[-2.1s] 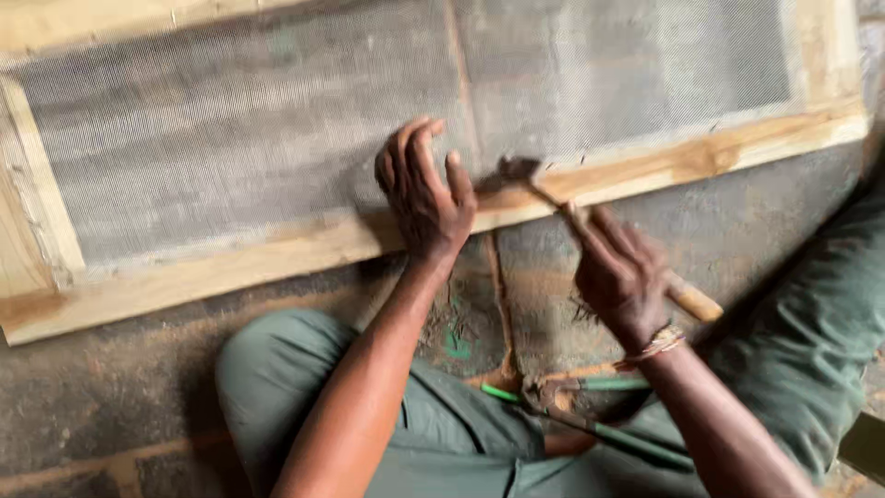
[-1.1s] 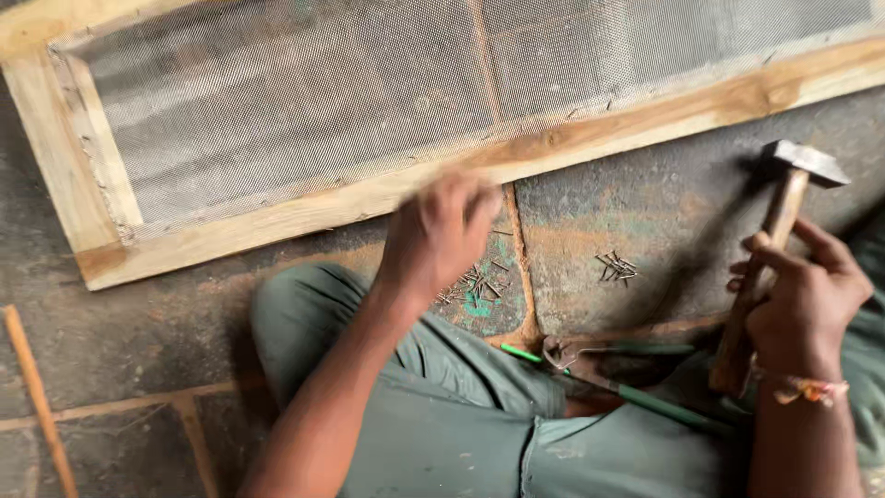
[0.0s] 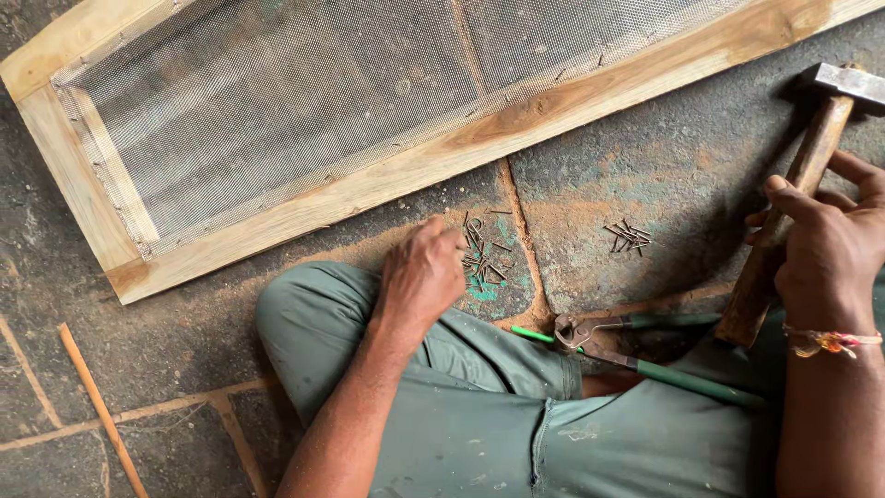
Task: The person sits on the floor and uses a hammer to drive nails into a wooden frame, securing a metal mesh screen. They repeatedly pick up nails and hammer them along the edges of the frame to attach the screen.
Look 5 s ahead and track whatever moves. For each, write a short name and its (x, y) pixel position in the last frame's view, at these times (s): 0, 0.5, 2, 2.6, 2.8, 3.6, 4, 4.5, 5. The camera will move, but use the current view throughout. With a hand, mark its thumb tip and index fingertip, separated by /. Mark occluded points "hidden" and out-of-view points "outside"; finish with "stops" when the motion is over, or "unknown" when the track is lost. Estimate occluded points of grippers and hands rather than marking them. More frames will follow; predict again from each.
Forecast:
wooden-handled hammer: (802, 187) (798, 185) (787, 186) (784, 190) (793, 187) (803, 200) (804, 199) (800, 198) (708, 79)
small metal nail: hidden hidden hidden (403, 187) (405, 119) (422, 117) (418, 117) (420, 115) (434, 111)
left hand: (454, 251)/(458, 246) (453, 269)/(450, 274) (458, 267)/(450, 257) (405, 193)/(409, 175) (410, 126)/(410, 115) (434, 116)/(430, 114) (432, 113)/(428, 110) (433, 114)/(429, 113) (433, 117)/(422, 96)
right hand: (772, 187)/(826, 161) (766, 188)/(819, 158) (759, 186)/(811, 157) (759, 187)/(777, 174) (762, 186)/(773, 179) (778, 194)/(781, 195) (778, 192)/(780, 197) (775, 193)/(777, 193) (697, 130)/(702, 89)

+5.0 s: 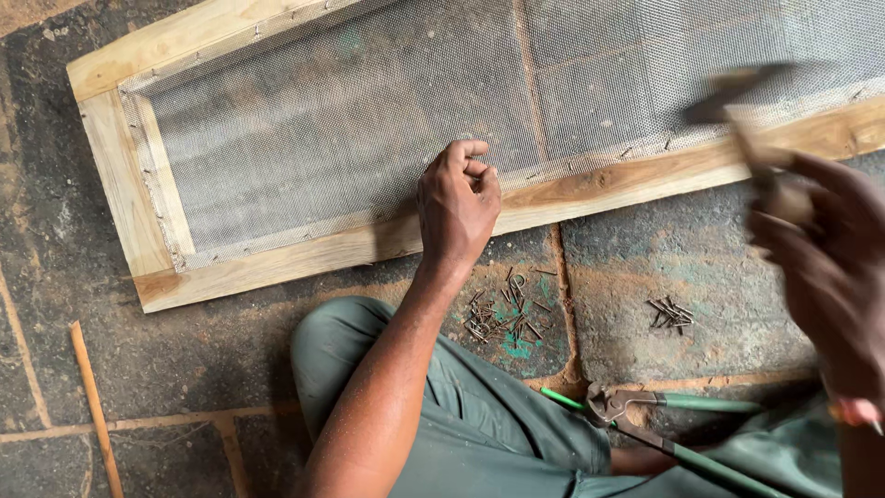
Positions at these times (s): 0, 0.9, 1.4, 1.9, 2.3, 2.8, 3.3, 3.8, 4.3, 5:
wooden-handled hammer: (772, 180) (622, 118) (650, 167) (625, 213) (612, 223) (613, 202) (619, 199) (613, 208) (602, 219) (863, 322)
wooden frame with mesh screen: (501, 90) (501, 90) (501, 90) (501, 90) (501, 90) (501, 90) (501, 90) (501, 90) (501, 90) (500, 67)
left hand: (487, 171)/(480, 150) (491, 179)/(470, 157) (493, 181)/(485, 179) (486, 185)/(485, 184) (487, 181)/(487, 183) (429, 145)/(396, 124) (428, 144)/(395, 126) (429, 143)/(397, 124) (427, 142)/(396, 123) (123, 203)/(104, 248)
right hand: (757, 226)/(762, 187) (594, 137)/(563, 107) (622, 170)/(608, 136) (599, 200)/(573, 175) (596, 210)/(577, 181) (590, 200)/(580, 175) (585, 203)/(579, 174) (590, 212)/(569, 188) (590, 221)/(570, 203) (811, 302)/(844, 273)

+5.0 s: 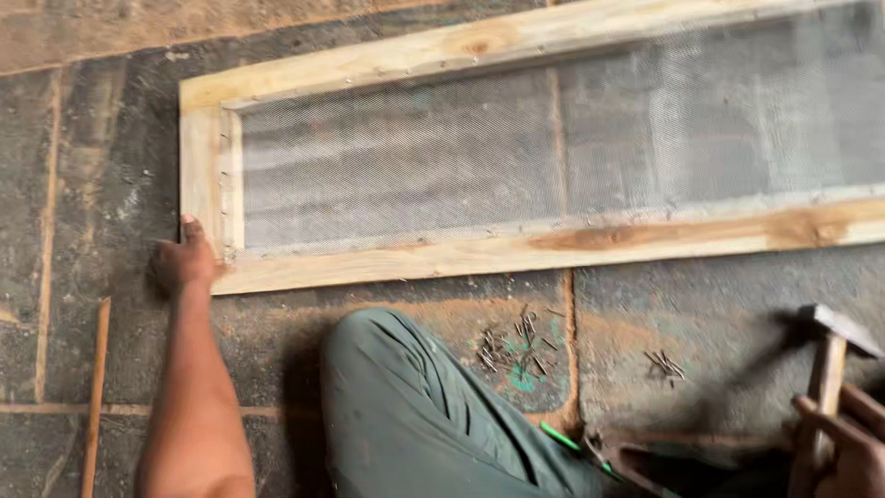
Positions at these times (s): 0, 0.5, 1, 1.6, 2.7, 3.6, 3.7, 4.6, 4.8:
wooden-handled hammer: (826, 398) (812, 395) (800, 391) (791, 390) (789, 387) (786, 386) (785, 385) (789, 391) (791, 395)
wooden frame with mesh screen: (528, 145) (557, 139) (576, 133) stops
left hand: (190, 200)/(155, 238) (272, 211)/(223, 240) (510, 332)/(510, 327) (498, 335)/(498, 327) (495, 334)/(494, 329) (497, 334)/(497, 329) (496, 336)/(496, 330) (541, 196)/(534, 198) (543, 201)/(534, 204)
right hand: (781, 375)/(808, 354) (788, 391)/(839, 372) (776, 387)/(822, 369) (765, 386)/(817, 369) (763, 386)/(816, 368) (761, 386)/(816, 366) (760, 387)/(816, 366) (762, 390)/(817, 374) (766, 401)/(813, 380)

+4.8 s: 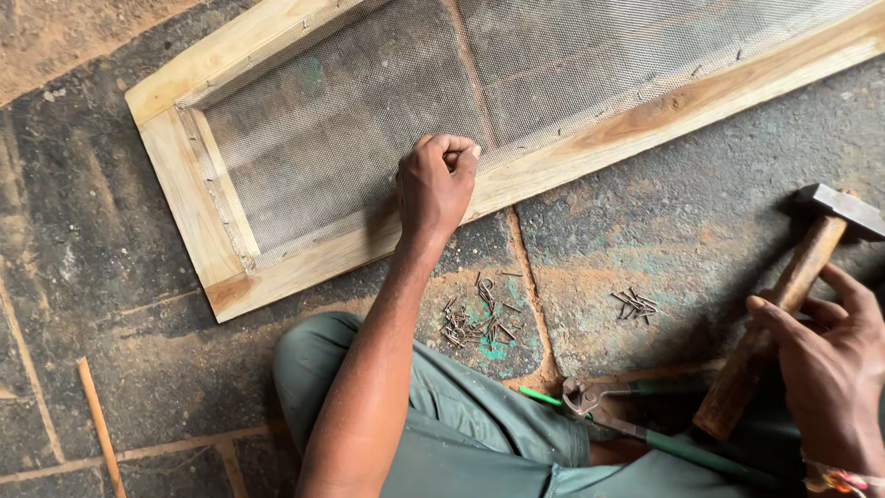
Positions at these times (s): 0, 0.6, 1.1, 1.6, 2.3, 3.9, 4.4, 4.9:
wooden-handled hammer: (788, 296) (699, 165) (604, 89) (609, 74) (629, 156) hidden (634, 240) (588, 267)
small metal nail: (469, 152) (482, 156) (482, 160) (481, 158) (489, 160) hidden hidden hidden
left hand: (475, 149)/(468, 154) (483, 153)/(479, 162) (484, 157)/(479, 166) (488, 159)/(475, 170) (485, 161)/(485, 160) (455, 89)/(438, 86) unknown
right hand: (761, 308)/(812, 274) (670, 188)/(690, 123) (581, 101)/(554, 75) (589, 98)/(552, 72) (599, 164)/(584, 134) (788, 198)/(784, 179) outside (677, 246)/(720, 195)

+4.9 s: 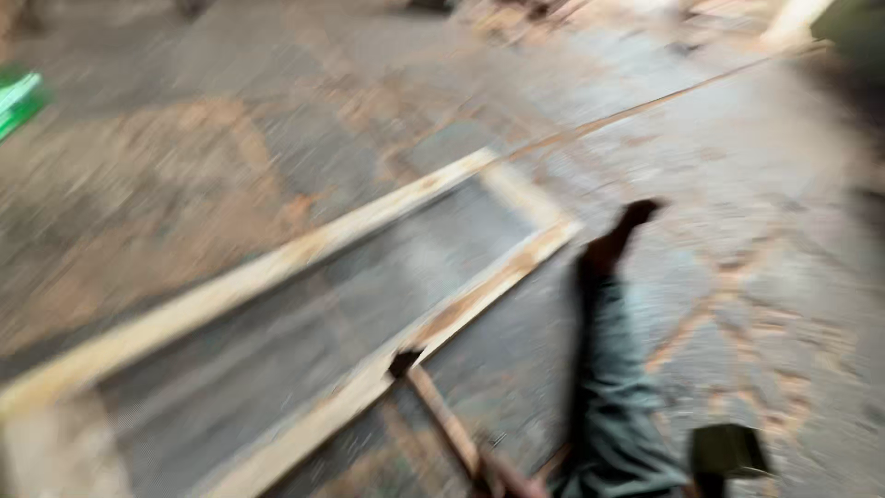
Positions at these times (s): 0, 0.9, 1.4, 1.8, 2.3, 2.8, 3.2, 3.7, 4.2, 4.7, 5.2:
wooden-handled hammer: (449, 426) (402, 401) (411, 417) (415, 369) (421, 370) (430, 399) (432, 384) (437, 417) (482, 452) (479, 458) (478, 459)
right hand: (488, 387)/(495, 354) (428, 461)/(418, 408) (438, 472)/(430, 426) (444, 430)/(435, 384) (437, 407)/(426, 362) (455, 444)/(445, 402) (455, 453)/(447, 416) (461, 472)/(454, 427) outside/(499, 470) outside/(492, 470) outside/(491, 473)

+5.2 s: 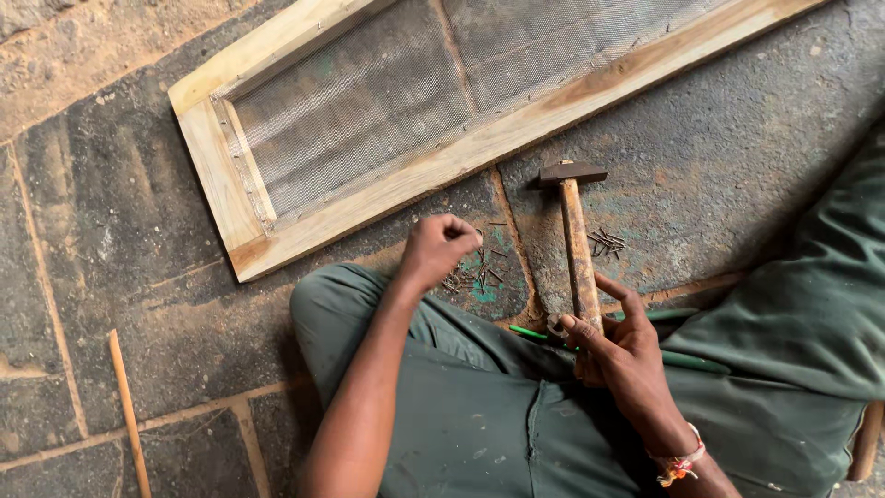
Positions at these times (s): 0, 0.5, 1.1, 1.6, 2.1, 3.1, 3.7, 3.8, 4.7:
wooden-handled hammer: (579, 260) (579, 262) (581, 263) (584, 261) (518, 126) (489, 83) (511, 132) (514, 139) (486, 163)
small metal nail: (478, 235) (452, 206) (398, 151) (404, 154) (399, 152) (402, 158) (408, 156) stops
left hand: (475, 241)/(471, 240) (446, 207)/(445, 197) (397, 151)/(391, 141) (402, 153)/(396, 142) (401, 153)/(378, 133) (403, 161)/(392, 153) (410, 165)/(400, 150) (410, 163)/(402, 154) (407, 165)/(408, 163)
right hand: (568, 322)/(590, 278) (567, 322)/(589, 278) (571, 308)/(592, 278) (566, 269)/(580, 247) (506, 138)/(494, 104) (474, 101)/(450, 83) (503, 154)/(493, 109) (507, 162)/(497, 115) (483, 171)/(457, 141)

